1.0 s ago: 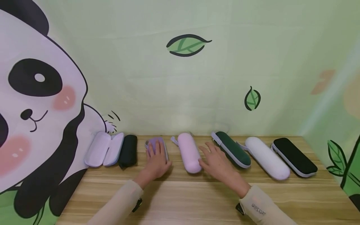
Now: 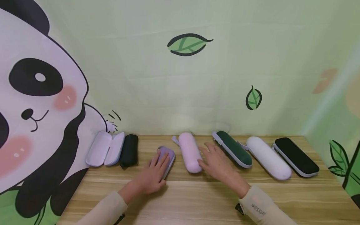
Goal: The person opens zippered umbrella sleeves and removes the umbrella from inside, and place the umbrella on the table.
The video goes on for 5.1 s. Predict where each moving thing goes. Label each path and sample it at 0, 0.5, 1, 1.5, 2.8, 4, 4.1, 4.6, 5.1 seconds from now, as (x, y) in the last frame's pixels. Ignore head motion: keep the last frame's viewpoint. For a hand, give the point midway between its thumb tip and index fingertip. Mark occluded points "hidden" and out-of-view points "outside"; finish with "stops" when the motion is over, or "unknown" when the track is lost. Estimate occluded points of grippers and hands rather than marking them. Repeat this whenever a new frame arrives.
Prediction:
purple zippered umbrella case: (161, 164) (165, 180) (167, 195) (168, 202) stops
left hand: (167, 163) (167, 180) (169, 198) (170, 199) (171, 196) stops
right hand: (196, 150) (191, 157) (184, 174) (184, 182) (187, 182) (184, 177) (184, 176) (183, 177) (185, 180)

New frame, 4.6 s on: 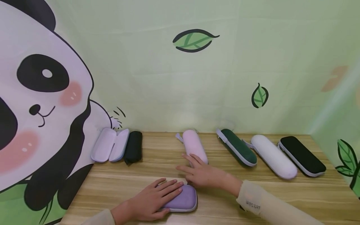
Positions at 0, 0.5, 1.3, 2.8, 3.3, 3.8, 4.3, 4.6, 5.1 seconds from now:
purple zippered umbrella case: (172, 199) (172, 198) (172, 198) (172, 193) (172, 189) (171, 186) (171, 184) (172, 181) (174, 186)
left hand: (175, 193) (175, 193) (175, 192) (174, 186) (173, 181) (172, 177) (172, 175) (173, 173) (174, 179)
right hand: (187, 175) (189, 177) (192, 180) (195, 180) (192, 178) (189, 175) (188, 176) (186, 176) (186, 173)

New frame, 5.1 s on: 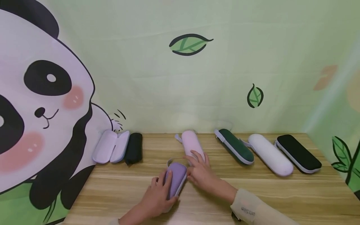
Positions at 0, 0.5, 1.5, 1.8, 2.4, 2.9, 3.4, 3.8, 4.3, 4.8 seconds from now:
purple zippered umbrella case: (173, 185) (172, 186) (173, 178) (173, 178) (173, 178) (173, 175) (173, 174) (173, 174) (173, 174) (169, 185)
left hand: (174, 178) (175, 189) (179, 178) (179, 178) (179, 178) (179, 174) (178, 175) (179, 172) (178, 174) (168, 180)

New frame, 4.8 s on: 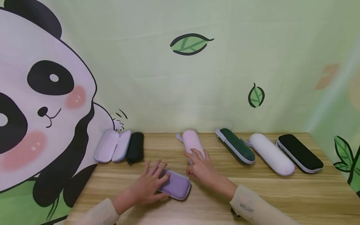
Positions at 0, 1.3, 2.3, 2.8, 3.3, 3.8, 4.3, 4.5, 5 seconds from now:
purple zippered umbrella case: (170, 184) (169, 179) (168, 176) (167, 175) (168, 177) (169, 175) (169, 173) stops
left hand: (169, 179) (170, 171) (170, 169) (168, 168) (168, 174) (168, 174) (168, 173) stops
right hand: (186, 171) (189, 173) (189, 175) (188, 167) (187, 157) (186, 155) (186, 155) (185, 157) (181, 162)

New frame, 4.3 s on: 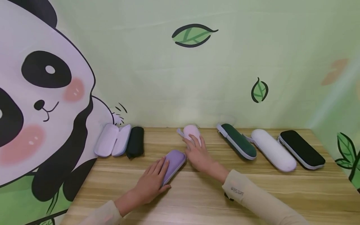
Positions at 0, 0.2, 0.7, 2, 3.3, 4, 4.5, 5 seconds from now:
left hand: (169, 168) (169, 168) (169, 166) (168, 161) (179, 170) (184, 172) (179, 164) (155, 162)
right hand: (186, 151) (186, 153) (182, 158) (174, 168) (180, 151) (182, 153) (182, 151) (178, 153)

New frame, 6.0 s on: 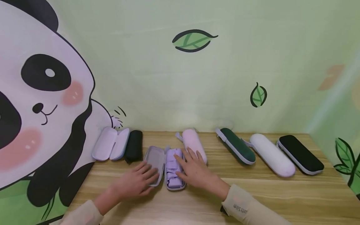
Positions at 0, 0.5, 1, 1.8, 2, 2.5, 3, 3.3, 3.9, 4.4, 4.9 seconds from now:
purple zippered umbrella case: (164, 168) (164, 169) (160, 171) (161, 171) (161, 171) (159, 170) (158, 169) (156, 169) (162, 166) (154, 152) (151, 144)
folded purple umbrella: (175, 168) (175, 167) (170, 168) (173, 167) (175, 162) (188, 155) (186, 166) (188, 166) (187, 165) (179, 152) (174, 145)
pink zippered umbrella case: (195, 148) (195, 148) (195, 148) (195, 148) (195, 148) (203, 144) stops
left hand: (156, 176) (161, 174) (157, 174) (157, 174) (158, 174) (157, 174) (157, 172) (171, 163) (186, 165) (178, 155) (172, 147)
right hand: (174, 160) (171, 158) (168, 157) (171, 152) (172, 147) (181, 146) (179, 154) (182, 154) (197, 150) (202, 148) (202, 151)

